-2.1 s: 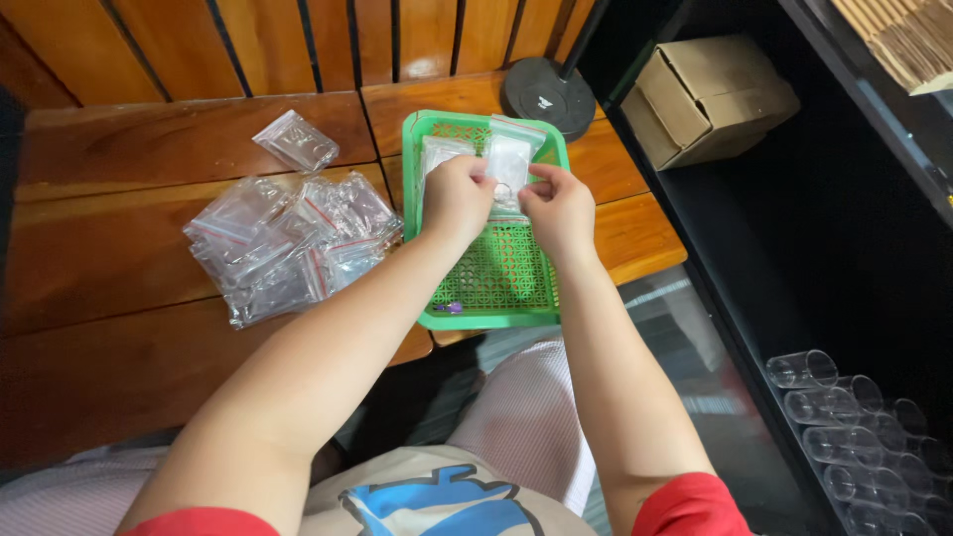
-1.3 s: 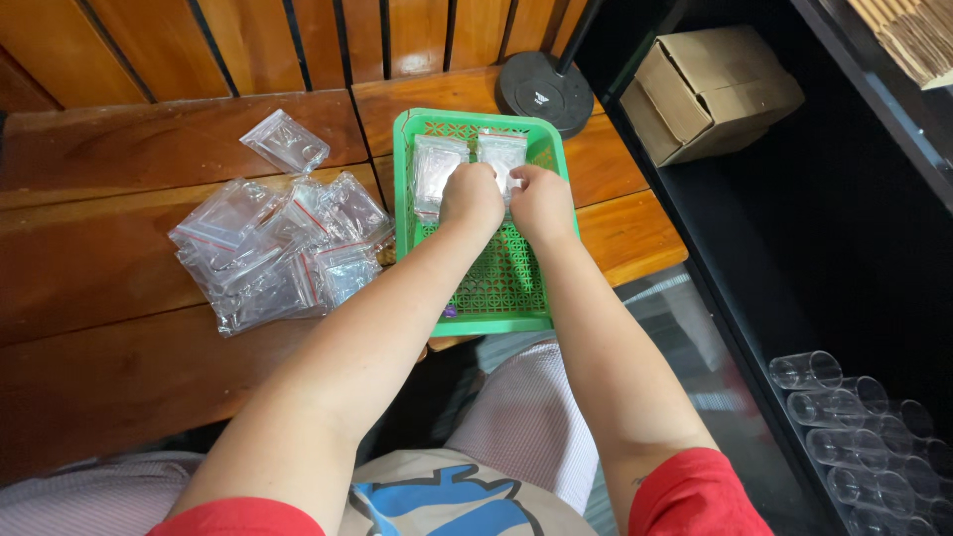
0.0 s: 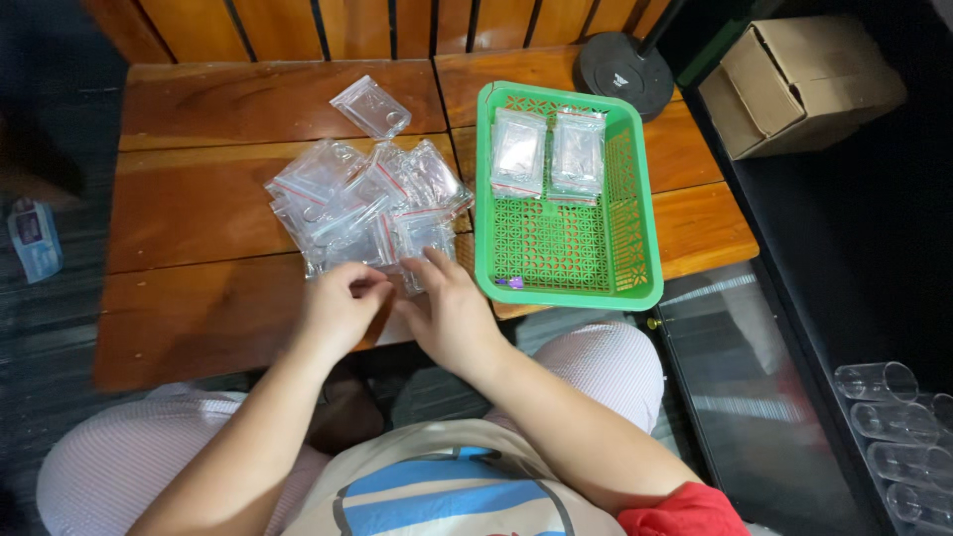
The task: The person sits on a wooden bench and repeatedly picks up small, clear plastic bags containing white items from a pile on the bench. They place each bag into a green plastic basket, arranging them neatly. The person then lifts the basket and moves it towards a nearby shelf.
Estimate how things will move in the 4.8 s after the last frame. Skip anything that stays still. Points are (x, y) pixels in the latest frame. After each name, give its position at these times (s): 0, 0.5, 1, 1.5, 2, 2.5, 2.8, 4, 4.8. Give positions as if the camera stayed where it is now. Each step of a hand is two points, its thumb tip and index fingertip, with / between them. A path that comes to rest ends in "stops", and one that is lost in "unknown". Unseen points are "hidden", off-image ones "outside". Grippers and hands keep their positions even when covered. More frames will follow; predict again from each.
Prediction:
small clear zip bag: (424, 241) (426, 247) (422, 255) (408, 250) (514, 206) (530, 226) (528, 228) (516, 239) (516, 239)
left hand: (389, 286)/(386, 278) (410, 289)/(407, 272) (408, 284)/(406, 269) (391, 285)/(389, 261) (492, 240)/(505, 226) (522, 234)/(516, 240) (523, 249)/(513, 257) (357, 252)/(348, 239) (354, 281)/(351, 261)
right hand: (401, 308)/(403, 261) (432, 296)/(430, 255) (427, 288)/(424, 271) (429, 293)/(420, 279) (523, 239)/(535, 218) (551, 248)/(546, 225) (537, 257)/(530, 235) (409, 257)/(409, 242) (368, 282)/(359, 260)

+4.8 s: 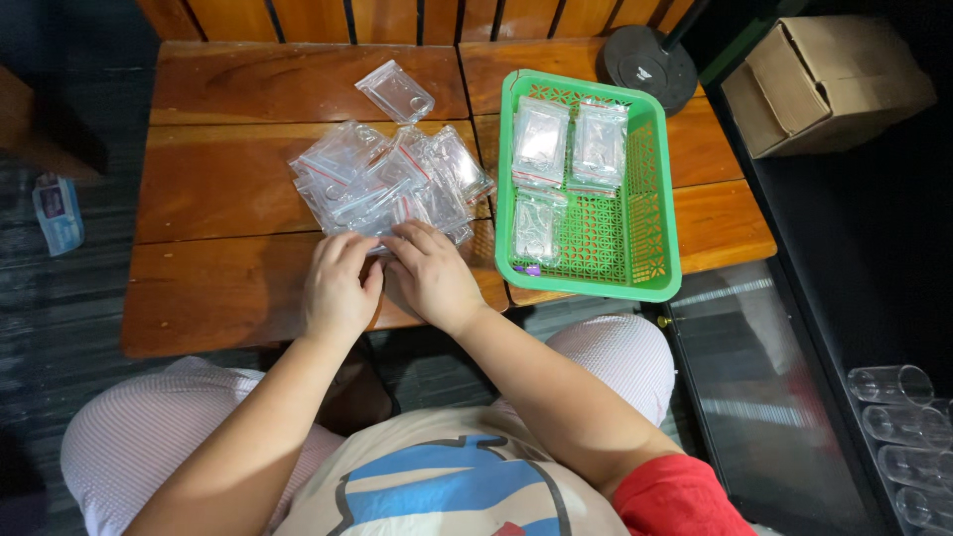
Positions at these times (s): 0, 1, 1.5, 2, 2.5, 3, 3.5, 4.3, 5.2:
small clear zip bag: (387, 226) (390, 230) (391, 229) (394, 202) (483, 204) (560, 212) (553, 229) (533, 228) (533, 228)
left hand: (377, 263)/(375, 242) (373, 259)/(380, 254) (370, 248)/(353, 226) (386, 223)/(360, 195) (466, 193)/(441, 183) (540, 199)/(541, 179) (548, 202)/(541, 217) (450, 206)/(449, 196) (385, 268)/(376, 263)
right hand: (391, 263)/(384, 241) (405, 252)/(399, 249) (410, 239)/(406, 234) (418, 228)/(425, 212) (497, 204)/(508, 189) (573, 217)/(583, 203) (553, 237)/(564, 215) (519, 208)/(527, 187) (405, 257)/(405, 210)

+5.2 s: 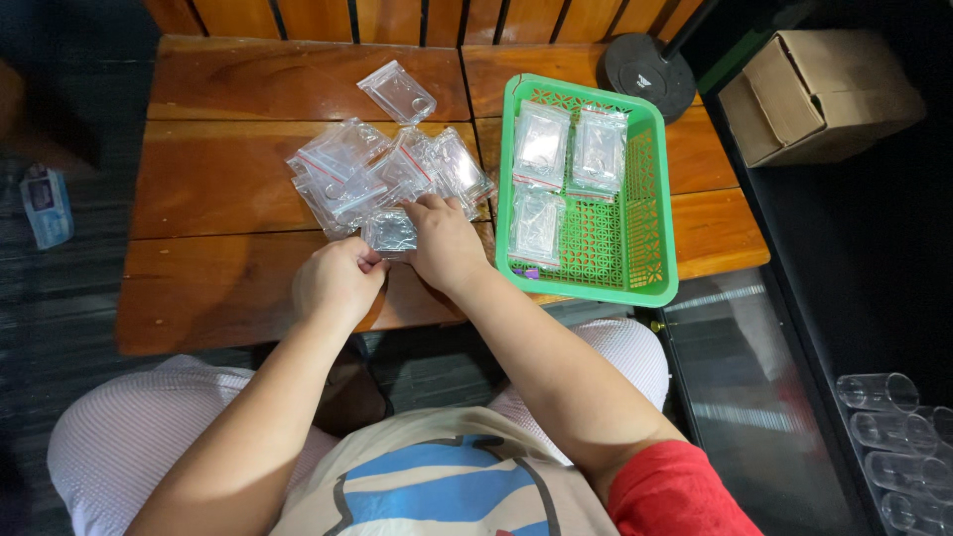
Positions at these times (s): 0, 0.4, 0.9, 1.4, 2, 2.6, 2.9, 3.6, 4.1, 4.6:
small clear zip bag: (392, 229) (395, 233) (404, 242) (478, 210) (551, 219) (540, 227) stops
small clear zip bag: hidden hidden hidden hidden (449, 210) (449, 210) (449, 210) (422, 218) (421, 210) (426, 210)
left hand: (386, 268)/(378, 264) (386, 262)/(382, 263) (400, 261)/(392, 255) (460, 235)/(457, 212) (546, 228)/(539, 223) (543, 227)/(533, 236) (536, 231)/(533, 223) (411, 236)/(406, 232) (424, 231)/(414, 217) (419, 237)/(414, 228)
right hand: (407, 258)/(407, 211) (412, 261)/(411, 219) (413, 250)/(415, 234) (499, 228)/(504, 206) (576, 231)/(580, 214) (564, 244)/(568, 220) (561, 231)/(573, 214) (419, 235)/(423, 201) (431, 230)/(436, 198) (430, 235)/(450, 197)

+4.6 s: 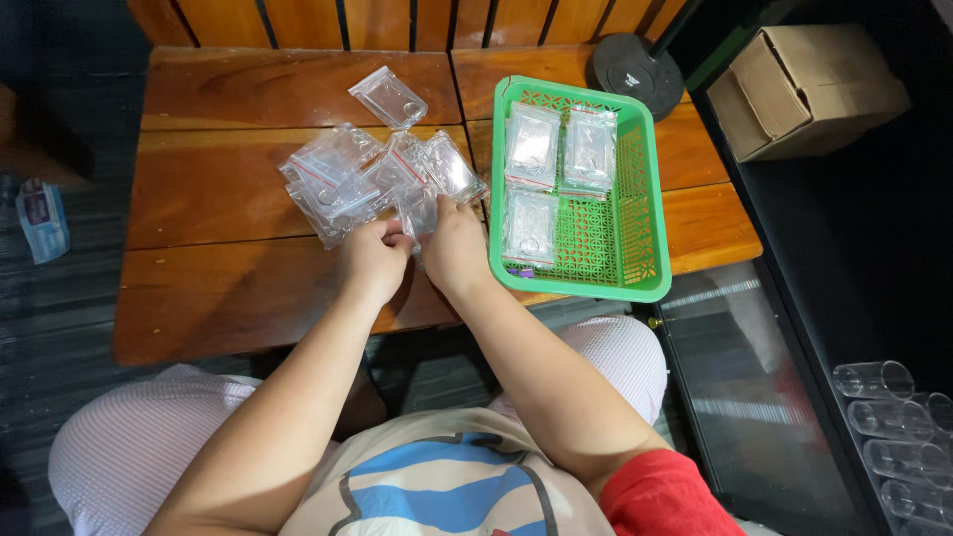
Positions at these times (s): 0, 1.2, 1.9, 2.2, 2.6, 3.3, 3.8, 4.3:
small clear zip bag: (418, 213) (540, 203) (538, 221) (531, 225) (531, 225) (531, 225) (531, 225) hidden
small clear zip bag: hidden (440, 228) (440, 228) (440, 228) (440, 233) (409, 229) (416, 231) (501, 195)
left hand: (411, 240)/(407, 230) (519, 221)/(527, 210) (528, 225)/(523, 239) (505, 205)/(506, 207) (410, 237)/(402, 236) (413, 260)/(399, 246) (401, 253)/(400, 246) (475, 216)/(473, 198)
right hand: (422, 237)/(441, 199) (561, 225)/(572, 191) (555, 238)/(556, 213) (550, 225)/(564, 192) (432, 255)/(432, 215) (423, 255)/(430, 215) (424, 251)/(417, 222) (513, 223)/(517, 193)

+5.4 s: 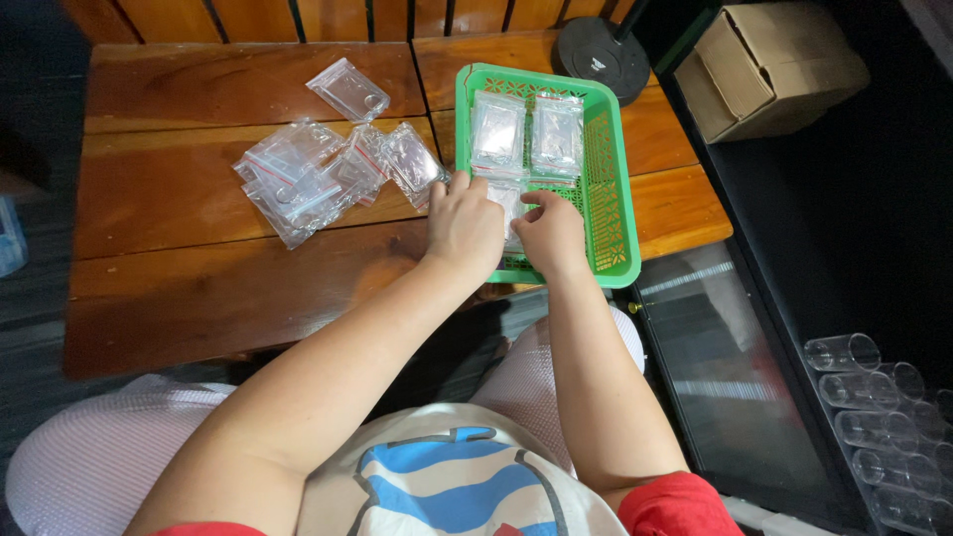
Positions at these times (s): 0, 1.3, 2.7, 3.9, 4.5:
small clear zip bag: (502, 207) (489, 221) (489, 221) hidden hidden
small clear zip bag: (305, 213) (298, 215) (456, 187) (508, 211) (495, 209)
left hand: (499, 213)/(491, 223) (282, 242)/(282, 228) (436, 187)/(430, 173) (496, 197)/(487, 204) (318, 171)/(315, 165)
right hand: (516, 224)/(524, 200) (324, 231)/(314, 219) (477, 186)/(490, 172) (527, 200)/(530, 181) (467, 162)/(476, 143)

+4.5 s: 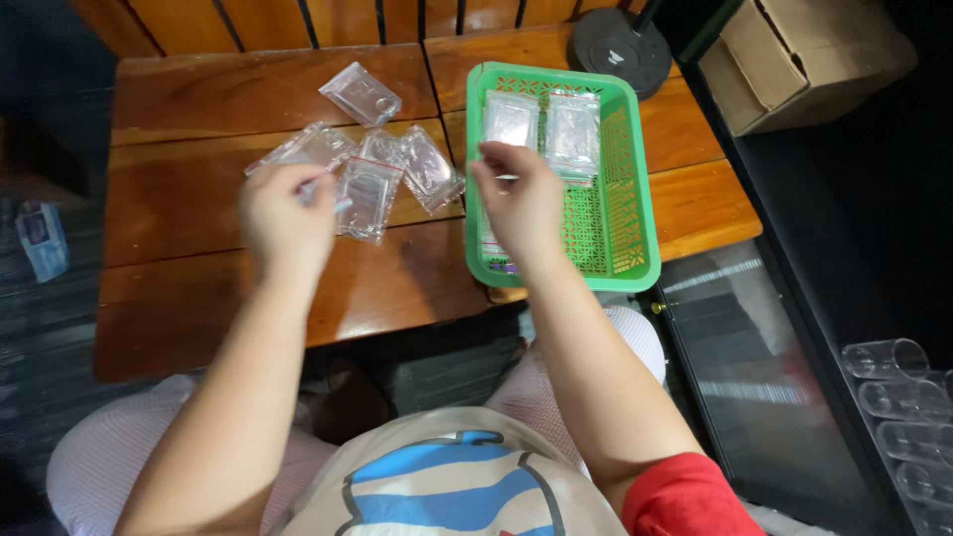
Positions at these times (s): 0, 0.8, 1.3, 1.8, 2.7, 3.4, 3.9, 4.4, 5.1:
small clear zip bag: (291, 186) (288, 187) (288, 208) (347, 203) (577, 202) (575, 207) stops
left hand: (329, 178)/(325, 173) (282, 208)/(262, 193) (284, 221)/(267, 210) (348, 231)/(324, 208) (579, 231)/(570, 219) (583, 250)/(571, 234) (410, 174)/(408, 156) (350, 232)/(340, 219) (362, 235)/(357, 223)
right hand: (476, 166)/(485, 146) (312, 204)/(325, 194) (318, 217)/(326, 206) (384, 228)/(380, 201) (608, 217)/(593, 205) (592, 226)/(592, 200) (475, 194)/(473, 164) (371, 233)/(377, 205) (383, 222)/(401, 200)

